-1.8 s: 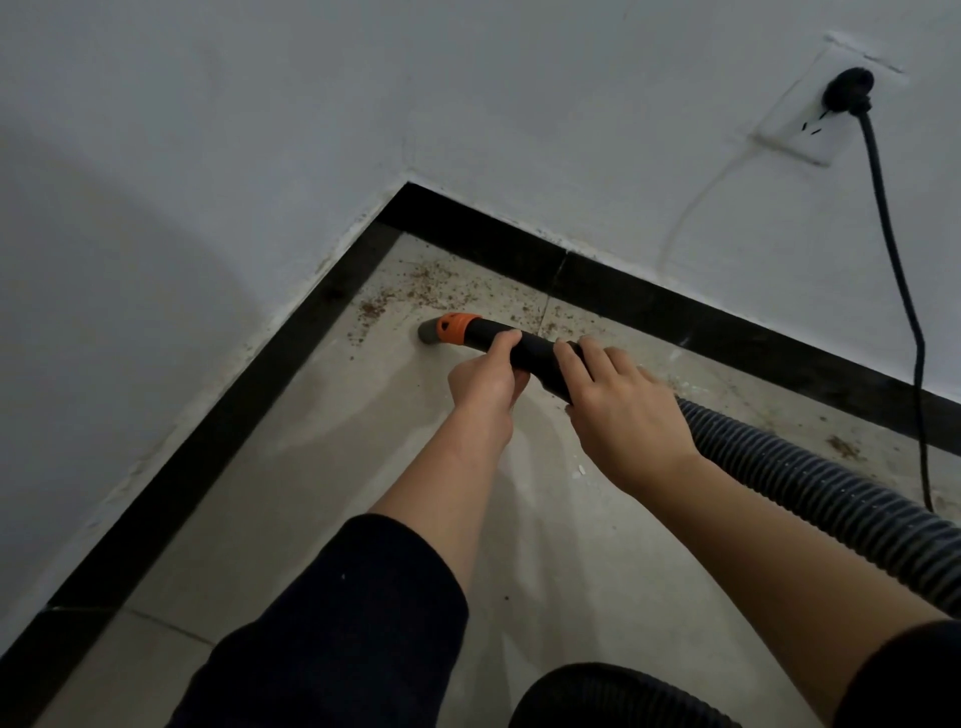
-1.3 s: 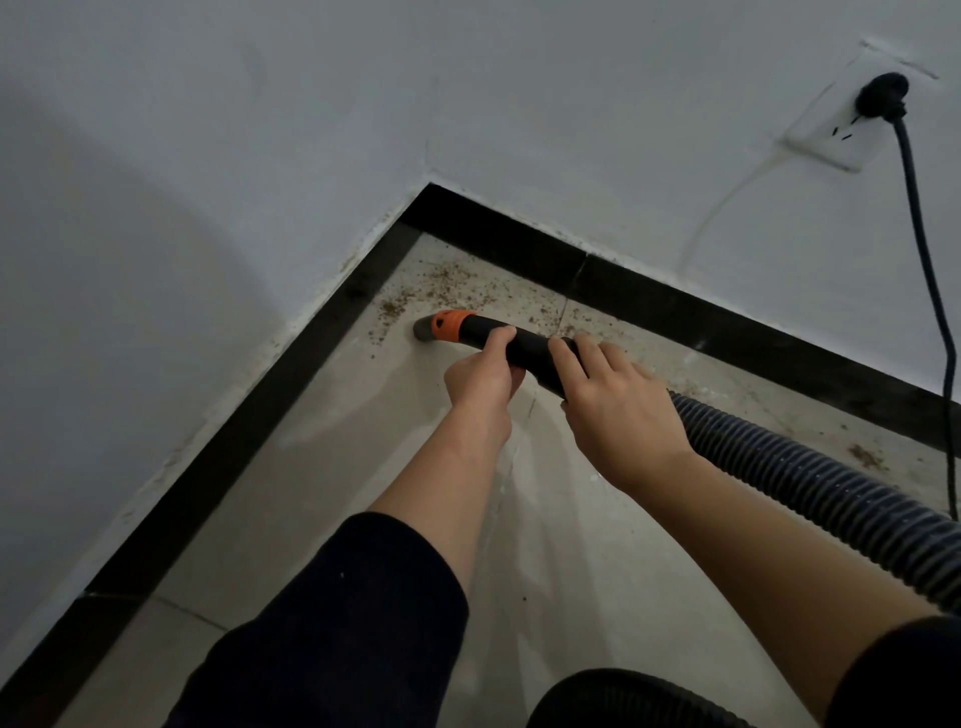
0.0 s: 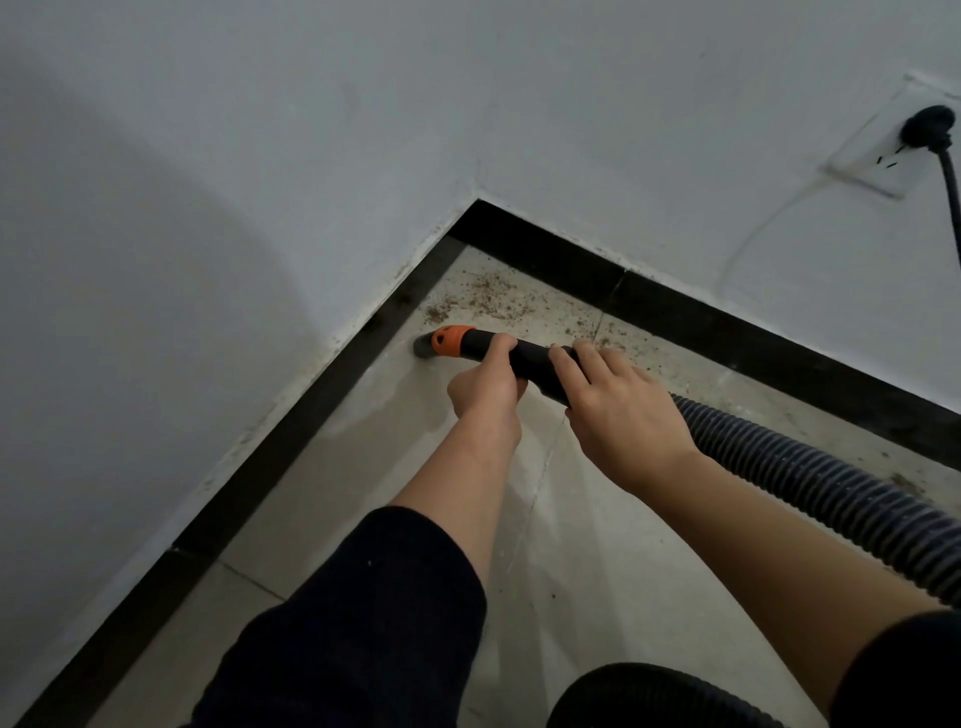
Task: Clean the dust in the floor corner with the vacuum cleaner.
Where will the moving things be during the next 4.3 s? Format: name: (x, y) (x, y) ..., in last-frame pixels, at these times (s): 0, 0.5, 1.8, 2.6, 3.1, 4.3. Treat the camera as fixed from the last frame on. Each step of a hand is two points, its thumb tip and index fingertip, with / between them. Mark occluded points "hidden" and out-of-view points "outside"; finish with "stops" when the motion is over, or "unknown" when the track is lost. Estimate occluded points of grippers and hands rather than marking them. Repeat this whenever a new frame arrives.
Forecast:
black ribbed vacuum hose with orange-tipped nozzle: (533, 362) (535, 357) (551, 352) (539, 343) (525, 346) (570, 363)
left hand: (519, 345)/(510, 362) (520, 339)/(514, 355) (536, 334)/(540, 343) (525, 325)/(526, 332) (513, 329)/(513, 336) (557, 344)/(559, 350)
right hand: (589, 423)/(569, 355) (585, 414)/(568, 349) (596, 414)/(586, 350) (585, 413)/(575, 349) (574, 423)/(562, 355) (621, 461)/(610, 377)

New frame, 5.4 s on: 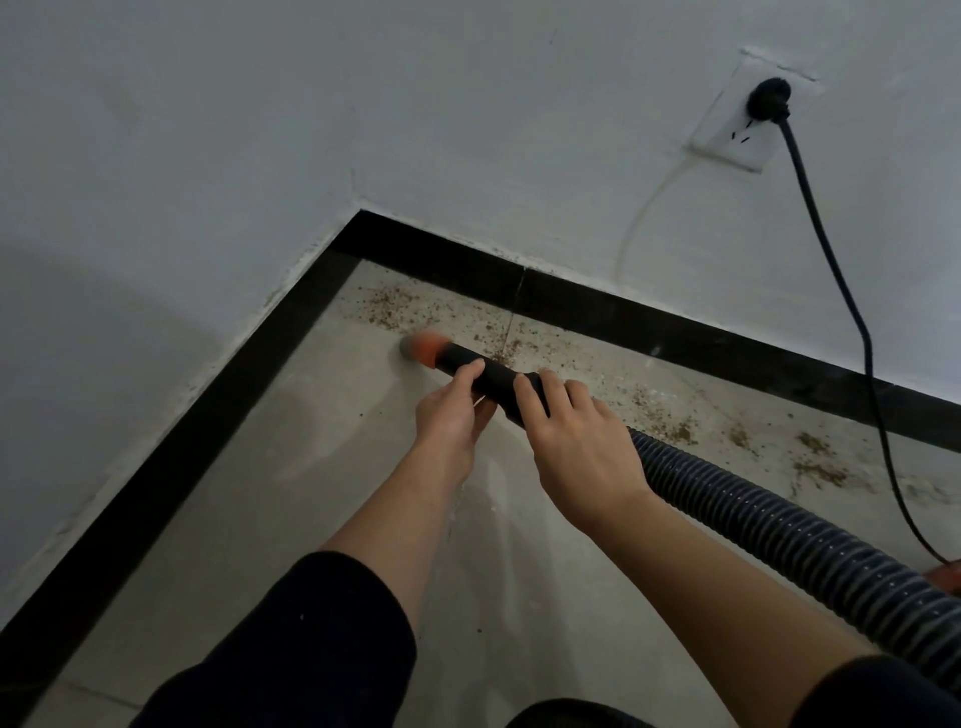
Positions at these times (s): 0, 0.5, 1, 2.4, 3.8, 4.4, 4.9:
black ribbed vacuum hose with orange-tipped nozzle: (500, 386) (508, 395) (530, 413) (587, 427) (540, 400) (522, 381) (506, 375)
left hand: (482, 367)/(486, 375) (487, 374)/(482, 387) (504, 388)/(491, 400) (569, 407)/(564, 416) (522, 379)/(523, 389) (506, 363)/(509, 373) (491, 356)/(496, 364)
right hand: (561, 467)/(539, 389) (552, 442)/(532, 376) (567, 454)/(542, 381) (643, 494)/(625, 420) (588, 466)/(573, 394) (576, 453)/(559, 380) (561, 440)/(542, 373)

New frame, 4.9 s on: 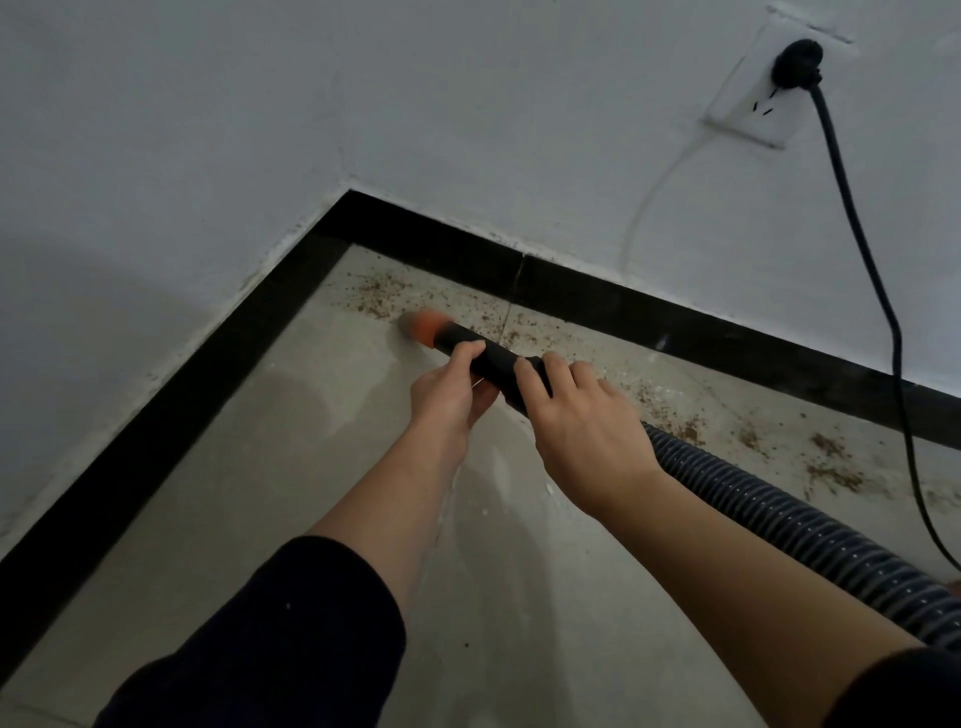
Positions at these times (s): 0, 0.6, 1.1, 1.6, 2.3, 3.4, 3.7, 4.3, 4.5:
black ribbed vacuum hose with orange-tipped nozzle: (500, 368) (473, 359) (448, 351) (419, 343) (393, 337) (449, 353) (465, 354) (494, 361) (499, 362)
left hand: (484, 347)/(489, 357) (456, 339)/(460, 348) (431, 333)/(436, 341) (402, 326)/(408, 334) (379, 324)/(388, 333) (433, 333)/(442, 342) (449, 337)/(458, 347) (479, 345)/(485, 353) (484, 344)/(488, 353)
right hand: (559, 440)/(539, 366) (537, 433)/(511, 357) (513, 421)/(487, 349) (490, 414)/(460, 342) (451, 387)/(419, 317) (509, 418)/(484, 345) (529, 425)/(501, 348) (556, 429)/(532, 359) (560, 431)/(536, 361)

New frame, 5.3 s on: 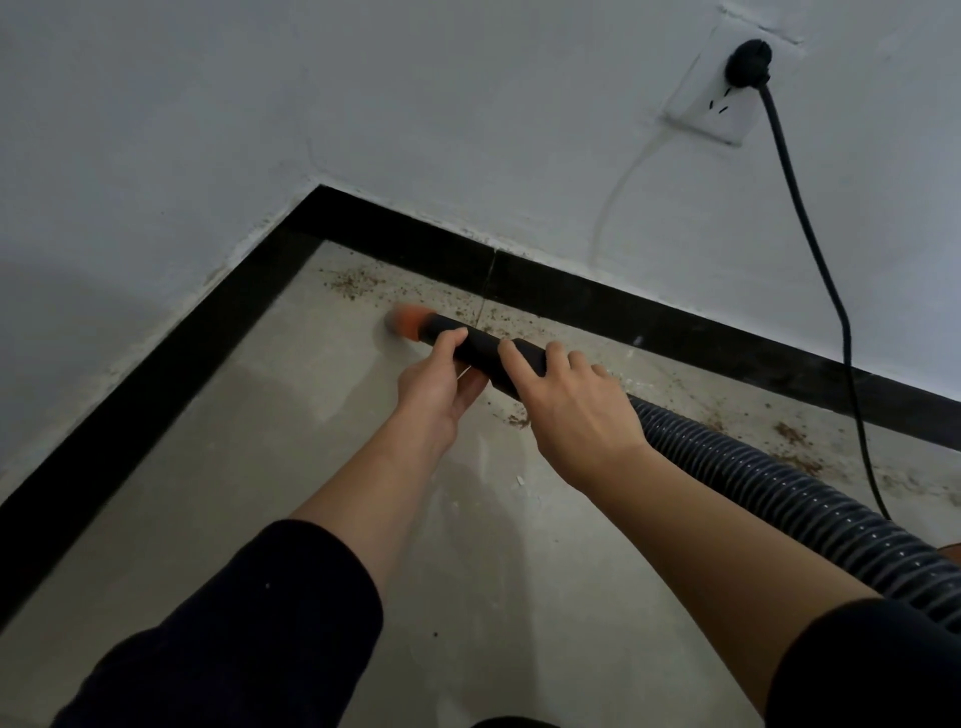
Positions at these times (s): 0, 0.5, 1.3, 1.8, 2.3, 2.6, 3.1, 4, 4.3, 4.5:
black ribbed vacuum hose with orange-tipped nozzle: (485, 353) (510, 357) (520, 362) (525, 338) (489, 346) (476, 344) (449, 347) (407, 340) (397, 334) (388, 333)
left hand: (468, 334)/(471, 345) (492, 340)/(494, 349) (505, 347)/(504, 356) (511, 327)/(501, 338) (476, 334)/(468, 345) (462, 331)/(457, 342) (439, 336)/(437, 341) (398, 332)/(396, 335) (389, 327)/(385, 329) (378, 323)/(377, 325)
right hand: (537, 408)/(510, 324) (564, 409)/(533, 328) (577, 414)/(548, 337) (577, 385)/(551, 309) (541, 389)/(509, 315) (526, 390)/(496, 316) (498, 396)/(471, 320) (459, 390)/(428, 316) (447, 382)/(419, 310) (434, 382)/(409, 311)

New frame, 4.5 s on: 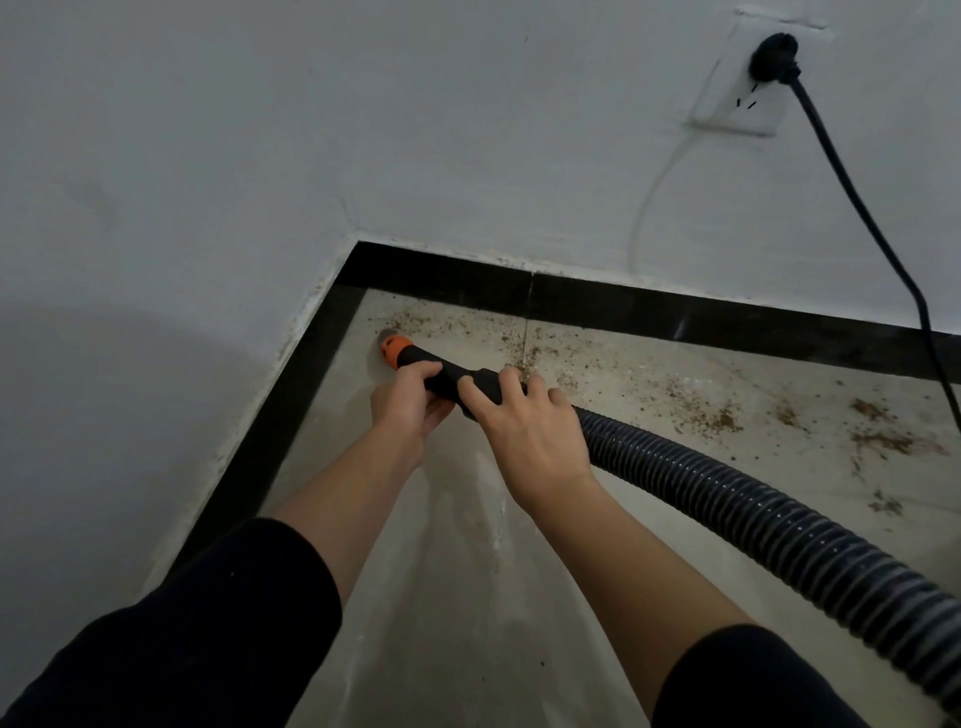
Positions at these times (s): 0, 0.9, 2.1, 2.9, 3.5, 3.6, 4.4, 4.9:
black ribbed vacuum hose with orange-tipped nozzle: (452, 381) (452, 380) (520, 384) (546, 388) (535, 387) (530, 384) (496, 374) (485, 375)
left hand: (440, 372)/(438, 372) (440, 369)/(437, 369) (506, 372)/(503, 373) (533, 375)/(527, 377) (523, 376)/(518, 378) (518, 374)/(515, 376) (487, 365)/(483, 367) (473, 364)/(471, 367)
right hand: (505, 424)/(471, 362) (507, 430)/(471, 362) (581, 443)/(543, 367) (601, 439)/(569, 368) (592, 443)/(558, 369) (585, 441)/(553, 366) (549, 421)/(516, 354) (538, 420)/(503, 354)

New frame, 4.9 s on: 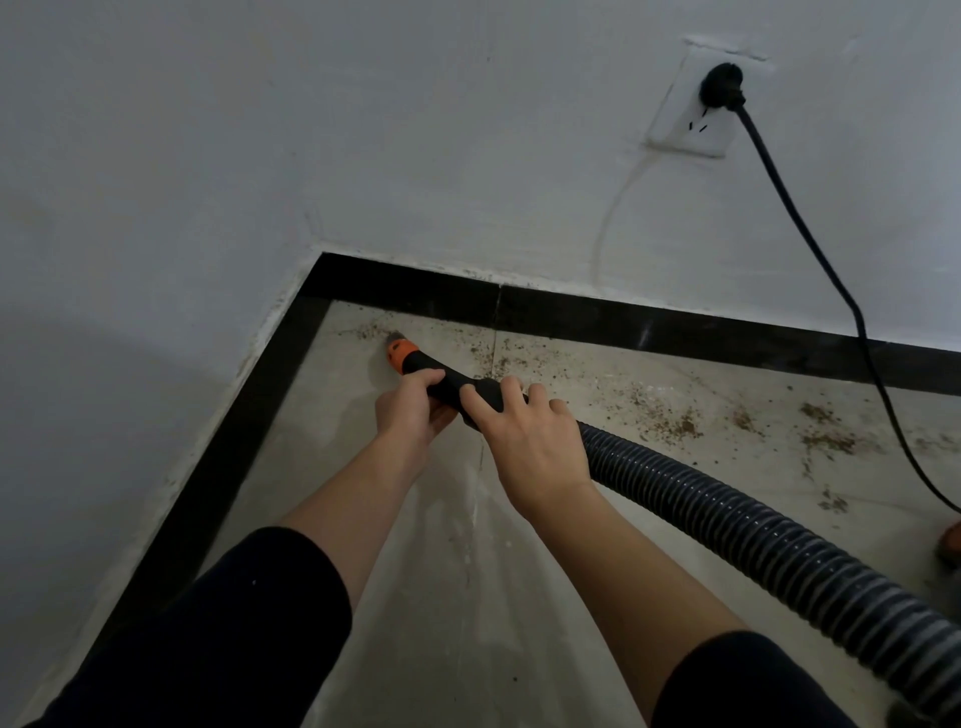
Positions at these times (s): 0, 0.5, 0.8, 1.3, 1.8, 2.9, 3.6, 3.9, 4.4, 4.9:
black ribbed vacuum hose with orange-tipped nozzle: (453, 389) (443, 390) (433, 389) (404, 382) (392, 374) (415, 361) (394, 348) (399, 349) (433, 357) (464, 364)
left hand: (442, 377)/(440, 379) (431, 379)/(430, 379) (422, 378)/(420, 379) (391, 373)/(389, 373) (384, 367)/(382, 366) (405, 352)/(404, 354) (386, 343)/(383, 340) (392, 343)/(394, 342) (424, 350)/(426, 353) (454, 356)/(455, 359)
right hand: (507, 433)/(471, 367) (497, 434)/(461, 368) (488, 431)/(450, 366) (455, 424)/(418, 362) (446, 417)/(409, 353) (465, 398)/(430, 339) (442, 383)/(409, 325) (448, 384)/(414, 326) (481, 401)/(448, 335) (514, 407)/(481, 342)

